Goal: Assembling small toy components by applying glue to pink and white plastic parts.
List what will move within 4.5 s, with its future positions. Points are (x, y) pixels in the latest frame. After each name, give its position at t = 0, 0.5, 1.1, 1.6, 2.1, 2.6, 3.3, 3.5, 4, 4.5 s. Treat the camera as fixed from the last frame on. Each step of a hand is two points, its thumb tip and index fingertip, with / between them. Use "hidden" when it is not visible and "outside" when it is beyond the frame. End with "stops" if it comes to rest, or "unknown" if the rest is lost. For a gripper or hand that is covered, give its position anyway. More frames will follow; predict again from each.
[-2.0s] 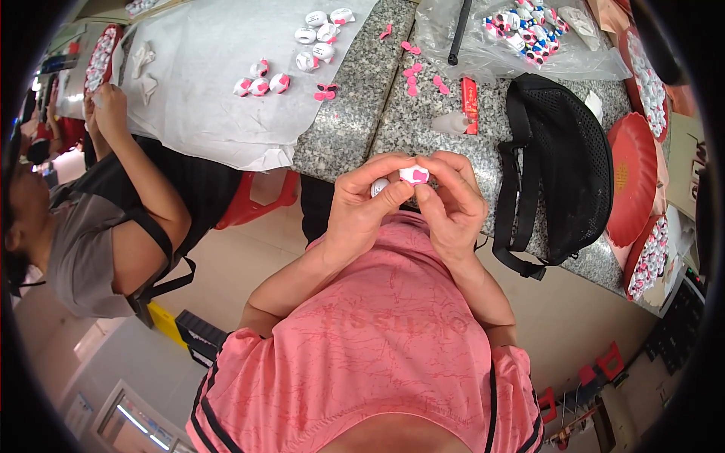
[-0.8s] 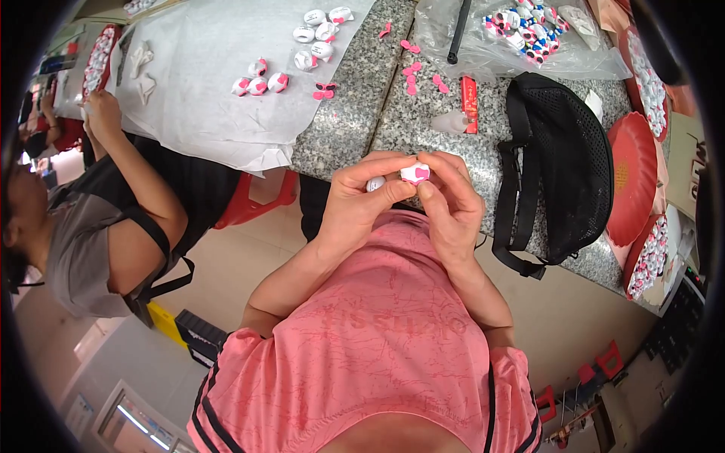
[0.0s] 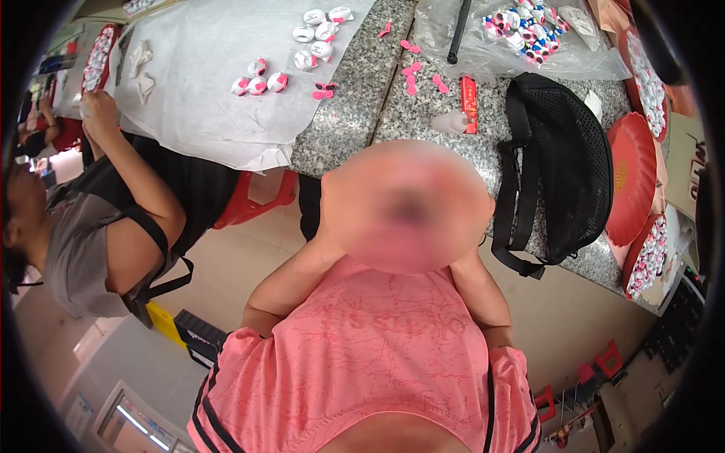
white cat toy head with pink bow: (369, 181) (370, 182) (368, 182) (368, 184) (371, 186) (371, 187) (378, 196) (380, 198) (368, 178) (366, 180)
left hand: (411, 189)/(413, 159) (409, 189)/(411, 155) (405, 175)/(411, 146) (406, 177)/(414, 150) (405, 180)/(414, 151) (407, 180)/(415, 152) (398, 166)/(415, 140) (400, 167)/(418, 140) (404, 176)/(412, 156) (401, 179)/(406, 162)

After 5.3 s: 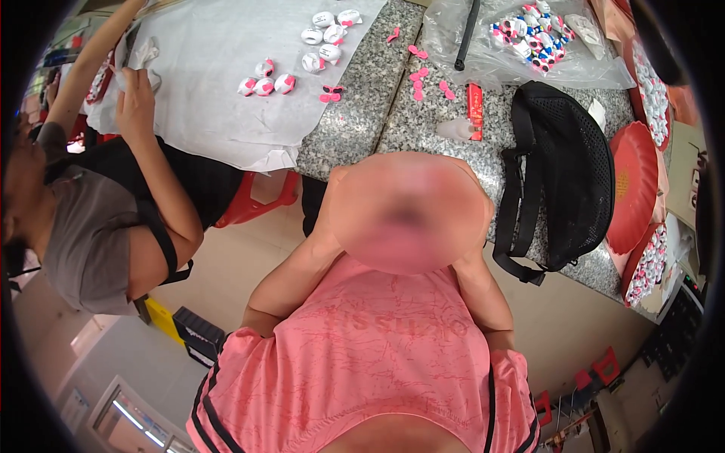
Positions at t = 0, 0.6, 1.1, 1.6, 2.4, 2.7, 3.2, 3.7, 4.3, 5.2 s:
white cat toy head with pink bow: (416, 184) (417, 187) (411, 178) (398, 172) (390, 169) (385, 166) (389, 168) (361, 158) (235, 36) hidden
white cat toy head with pink bow: (373, 189) (374, 193) (368, 189) (354, 192) (349, 191) (347, 189) (342, 187) (317, 190) hidden hidden
left hand: (407, 191)/(414, 168) (405, 192)/(417, 171) (399, 183)/(413, 163) (387, 181)/(399, 154) (382, 180)/(393, 153) (374, 173)/(388, 146) (373, 173)/(386, 152) (354, 170)/(355, 143) (238, 43)/(225, 36) outside
right hand: (422, 191)/(427, 167) (415, 199)/(430, 173) (410, 195)/(423, 169) (405, 188)/(409, 163) (395, 188)/(402, 157) (392, 188)/(397, 160) (389, 184)/(400, 160) (370, 174)/(371, 151) (408, 187)/(406, 171) (449, 194)/(448, 182)

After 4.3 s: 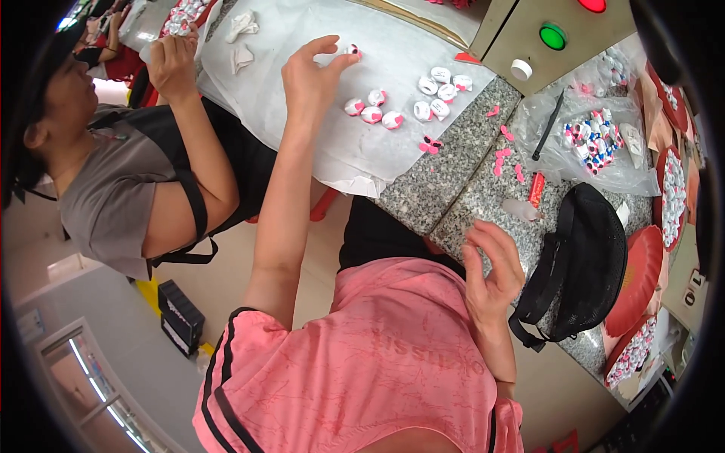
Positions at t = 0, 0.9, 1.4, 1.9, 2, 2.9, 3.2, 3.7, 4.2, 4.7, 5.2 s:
white cat toy head with pink bow: hidden hidden (441, 214) (451, 219) (452, 220) (462, 219) stops
clear glue bottle: (521, 208) (521, 208) (521, 208) (519, 205) (524, 214) (521, 272) stops
left hand: (351, 59)/(338, 46) outside (437, 216)/(449, 191) (445, 229)/(455, 197) (444, 228)/(455, 197) (456, 233)/(464, 203) stops
right hand: (471, 247)/(476, 234) (497, 260)/(500, 250) (531, 246)/(555, 235) (515, 220)/(535, 205) (520, 221)/(539, 209) (502, 280)/(524, 252) unknown

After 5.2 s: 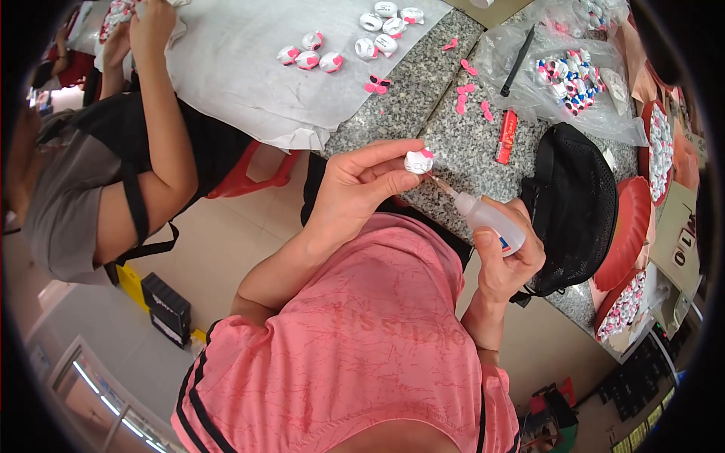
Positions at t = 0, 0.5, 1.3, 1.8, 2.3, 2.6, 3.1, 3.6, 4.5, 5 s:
white cat toy head with pink bow: (419, 161) (421, 164) (420, 161) (419, 161) (417, 161) (415, 159) (415, 161) (413, 161) (359, 155) (362, 149)
clear glue bottle: (491, 222) (489, 220) (495, 223) (496, 221) (493, 226) (489, 225) (494, 224) (527, 201) (504, 173) (504, 173)
tiny pink toy sunglasses: (379, 80) (379, 80) (379, 80) (379, 80) (379, 80) (379, 80) (379, 80) (380, 81) (381, 81) (394, 83)
left hand: (414, 177)/(418, 144) (418, 179)/(422, 146) (414, 175)/(420, 140) (411, 175)/(420, 142) (408, 173)/(417, 140) (408, 172)/(417, 139) (407, 175)/(414, 139) (407, 177)/(417, 144) (351, 170)/(360, 136) (354, 163)/(361, 132)
right hand: (466, 230)/(489, 200) (464, 227)/(488, 197) (473, 230)/(494, 200) (481, 227)/(494, 198) (467, 232)/(492, 201) (465, 231)/(490, 200) (469, 229)/(493, 200) (512, 203)/(523, 184) (410, 93)/(410, 82) (407, 91)/(407, 82)

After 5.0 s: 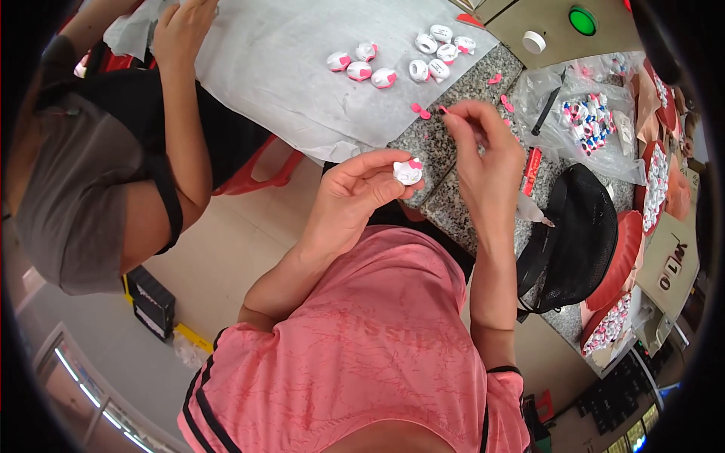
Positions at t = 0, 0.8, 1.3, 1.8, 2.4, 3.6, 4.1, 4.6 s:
white cat toy head with pink bow: (408, 171) (440, 189) (445, 192) (445, 191) (443, 191) (449, 194) (449, 197) (456, 186)
tiny pink toy sunglasses: (443, 110) (449, 199) (450, 201) (451, 200) (447, 202) hidden (453, 208) hidden
left hand: (400, 184)/(407, 153) (431, 199)/(443, 170) (435, 205)/(449, 177) (441, 204)/(450, 175) (438, 203)/(449, 175) (443, 203)/(455, 178) (440, 203)/(454, 179) (449, 197)/(458, 166)
right hand: (455, 120)/(455, 111) (461, 201)/(465, 191) (459, 204)/(465, 194) (459, 205)/(465, 200) (457, 204)/(466, 193) (455, 202)/(466, 186) (461, 205)/(465, 189) (463, 202)/(471, 181)

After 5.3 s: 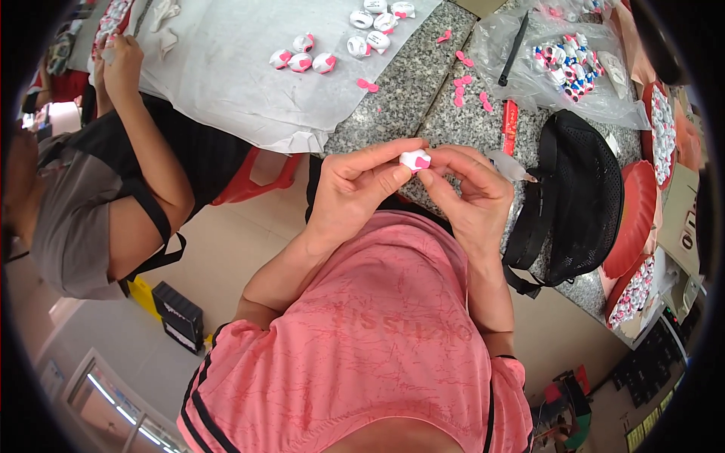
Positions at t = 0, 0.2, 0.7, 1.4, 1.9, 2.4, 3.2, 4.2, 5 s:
left hand: (408, 171)/(418, 141) (407, 171)/(418, 141) (410, 170)/(422, 140) (410, 170)/(422, 135) (417, 178)/(425, 139) (406, 160)/(430, 138) (423, 180)/(431, 139) (415, 172)/(427, 138) (419, 173)/(431, 141)

